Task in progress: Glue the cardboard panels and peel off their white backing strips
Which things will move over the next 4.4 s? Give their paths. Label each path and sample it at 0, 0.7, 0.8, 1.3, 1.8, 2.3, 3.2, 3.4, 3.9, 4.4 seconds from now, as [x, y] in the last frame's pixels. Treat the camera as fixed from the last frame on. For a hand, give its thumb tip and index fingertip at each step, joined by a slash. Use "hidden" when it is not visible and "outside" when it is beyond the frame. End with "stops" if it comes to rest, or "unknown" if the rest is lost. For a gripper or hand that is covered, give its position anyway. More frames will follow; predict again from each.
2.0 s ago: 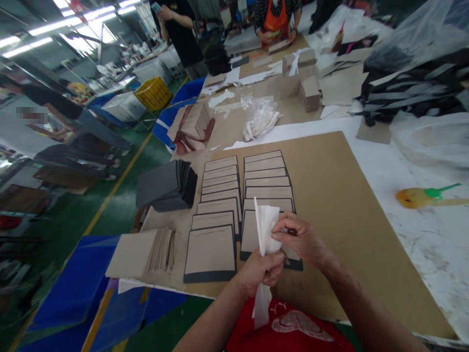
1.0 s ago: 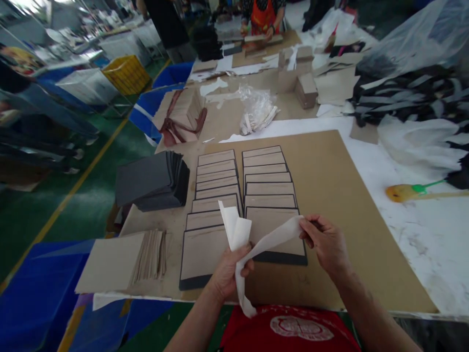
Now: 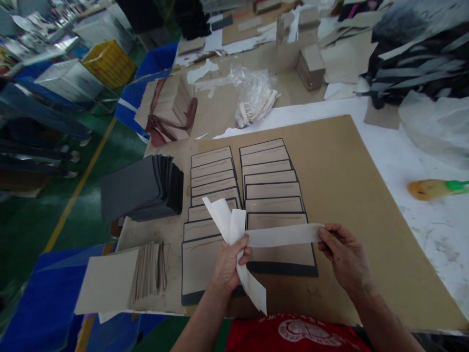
bundle of white strips: [235, 244] [239, 218] [239, 218] [241, 218] [240, 217] [241, 215] [239, 218] [243, 215] [249, 228] [252, 220]
single white strip: [283, 236] [280, 214] [279, 213] [278, 211] [276, 211] [277, 210] [273, 211] [273, 212] [268, 204] [268, 204]
left hand: [250, 238]/[245, 240] [253, 219]/[247, 224] [253, 218]/[246, 222] [253, 217]/[245, 218] [250, 217]/[243, 216] [250, 216]/[244, 216] [251, 218]/[242, 217] [253, 218]/[246, 216] [260, 221]/[263, 229] [265, 220]/[268, 231]
right hand: [319, 229]/[323, 232] [304, 218]/[305, 222] [304, 217]/[305, 221] [303, 216]/[305, 221] [302, 216]/[305, 221] [302, 216]/[304, 221] [289, 218]/[292, 217] [280, 220]/[285, 219] [273, 204]/[269, 209] [275, 202]/[272, 207]

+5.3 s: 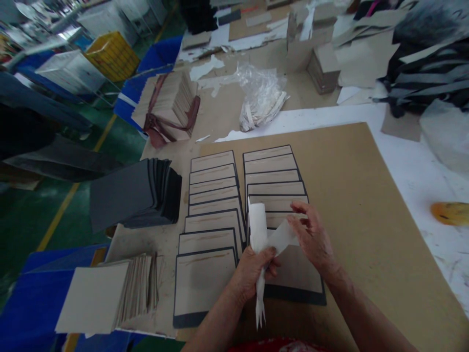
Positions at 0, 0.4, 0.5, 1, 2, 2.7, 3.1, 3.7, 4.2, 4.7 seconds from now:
bundle of white strips: [259, 244] [262, 266] [260, 260] [233, 239] [246, 243] [247, 254] [219, 276] [233, 282] [251, 269] [232, 245]
single white strip: hidden [282, 235] [287, 211] [275, 294] hidden [267, 236] [263, 251] [262, 270] [265, 262] [278, 240]
left hand: [275, 249]/[275, 257] [281, 267]/[278, 280] [275, 262]/[270, 275] [243, 229]/[250, 244] [263, 245]/[259, 247] [247, 237]/[258, 239] [213, 242]/[216, 264] [230, 252]/[231, 254] [261, 273]/[265, 260] [247, 247]/[245, 243]
right hand: [289, 217]/[289, 208] [292, 218]/[289, 221] [307, 202]/[304, 205] [285, 251]/[293, 259] [277, 292]/[273, 320] [290, 214]/[292, 225] [279, 256]/[294, 272] [263, 283]/[268, 302] [264, 253]/[263, 268] [307, 227]/[303, 227]

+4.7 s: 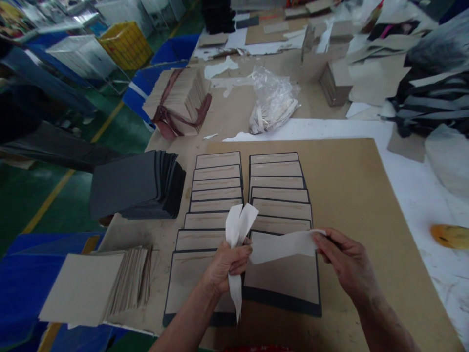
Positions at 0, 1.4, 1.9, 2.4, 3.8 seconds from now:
bundle of white strips: [236, 246] [240, 226] [242, 222] stops
single white strip: [283, 245] [279, 228] [280, 225] stops
left hand: [251, 250]/[248, 245] [255, 221]/[250, 224] [253, 219]/[248, 221] [254, 218]/[247, 220] [253, 218]/[245, 214]
right hand: [314, 235]/[308, 235] [306, 230]/[307, 233] [303, 227]/[306, 233] stops

